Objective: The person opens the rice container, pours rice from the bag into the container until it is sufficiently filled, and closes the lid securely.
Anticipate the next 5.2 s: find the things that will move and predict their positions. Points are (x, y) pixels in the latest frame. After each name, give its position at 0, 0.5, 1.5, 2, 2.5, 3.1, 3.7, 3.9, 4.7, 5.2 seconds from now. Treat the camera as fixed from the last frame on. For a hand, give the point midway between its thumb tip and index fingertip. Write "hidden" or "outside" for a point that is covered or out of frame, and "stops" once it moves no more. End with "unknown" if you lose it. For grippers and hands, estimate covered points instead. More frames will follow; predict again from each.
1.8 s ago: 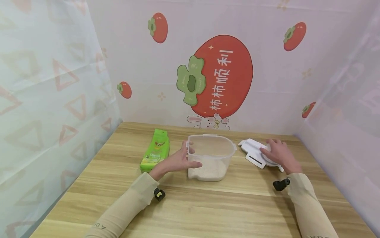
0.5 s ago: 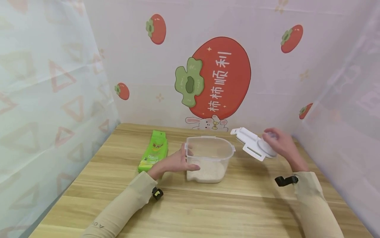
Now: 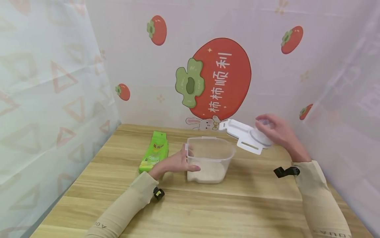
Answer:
white lid with measuring cup: (246, 136) (233, 137) (211, 145) (207, 148) (207, 148) (208, 149) (209, 148) stops
left hand: (196, 159) (196, 159) (199, 156) (201, 159) (201, 159) (195, 158) (187, 137) (191, 135) (204, 146) (209, 152)
right hand: (258, 122) (244, 122) (218, 130) (213, 133) (213, 134) (212, 137) (225, 137) (228, 139) (228, 150) (224, 154)

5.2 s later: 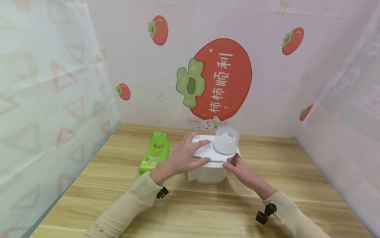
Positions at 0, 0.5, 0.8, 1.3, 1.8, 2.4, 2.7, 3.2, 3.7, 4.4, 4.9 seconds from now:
clear plastic rice container: (209, 170) (209, 170) (209, 170) (209, 170) (209, 170) (209, 170) (208, 171) (207, 168) (206, 165) (203, 164) (203, 168)
white lid with measuring cup: (213, 148) (214, 148) (214, 148) (214, 147) (214, 148) (213, 148) (213, 148) (210, 145) (207, 141) (204, 137) (204, 137)
left hand: (211, 152) (210, 157) (210, 158) (210, 159) (209, 158) (209, 158) (208, 159) (203, 154) (197, 148) (193, 144) (202, 148)
right hand: (225, 154) (223, 155) (222, 155) (222, 156) (222, 156) (221, 156) (223, 156) (231, 149) (227, 150) (218, 153) (217, 151)

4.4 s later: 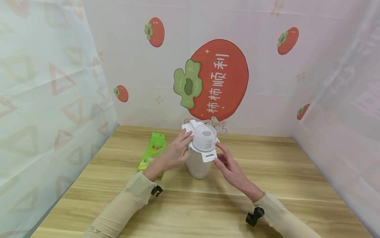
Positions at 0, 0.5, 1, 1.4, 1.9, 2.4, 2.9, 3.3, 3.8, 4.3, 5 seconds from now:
clear plastic rice container: (200, 164) (200, 168) (200, 168) (200, 168) (200, 168) (200, 167) (201, 168) (205, 172) (206, 178) (206, 174) (204, 165)
white lid with measuring cup: (201, 138) (201, 137) (201, 137) (201, 137) (201, 138) (201, 137) (203, 139) (208, 145) (211, 149) (210, 146) (207, 143)
left hand: (191, 144) (200, 148) (201, 148) (201, 149) (200, 148) (200, 148) (199, 150) (202, 156) (204, 160) (199, 154) (187, 142)
right hand: (216, 153) (214, 151) (214, 151) (213, 151) (213, 150) (214, 150) (217, 152) (226, 140) (222, 138) (226, 140) (225, 146)

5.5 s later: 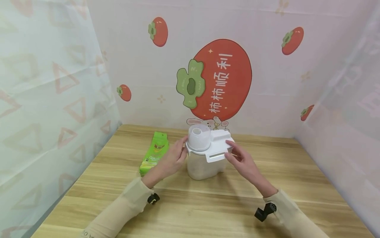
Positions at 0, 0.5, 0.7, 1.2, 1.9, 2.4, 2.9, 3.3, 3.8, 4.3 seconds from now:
left hand: (188, 143) (192, 145) (197, 147) stops

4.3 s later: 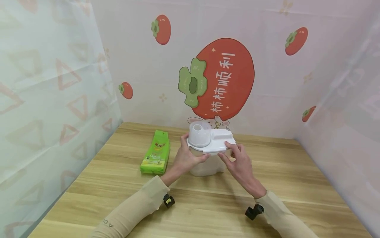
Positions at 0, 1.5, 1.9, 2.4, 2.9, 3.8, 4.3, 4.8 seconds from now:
clear plastic rice container: (208, 164) (210, 171) (209, 172) (207, 169) (208, 166) (213, 172) (214, 175) (215, 176)
white lid with measuring cup: (211, 139) (211, 147) (211, 149) (211, 145) (211, 143) stops
left hand: (200, 145) (197, 149) (196, 149) (193, 142) (196, 141) (218, 160) stops
right hand: (222, 150) (234, 143) (233, 146) (232, 147) (230, 148) (228, 150) (229, 151) (229, 153)

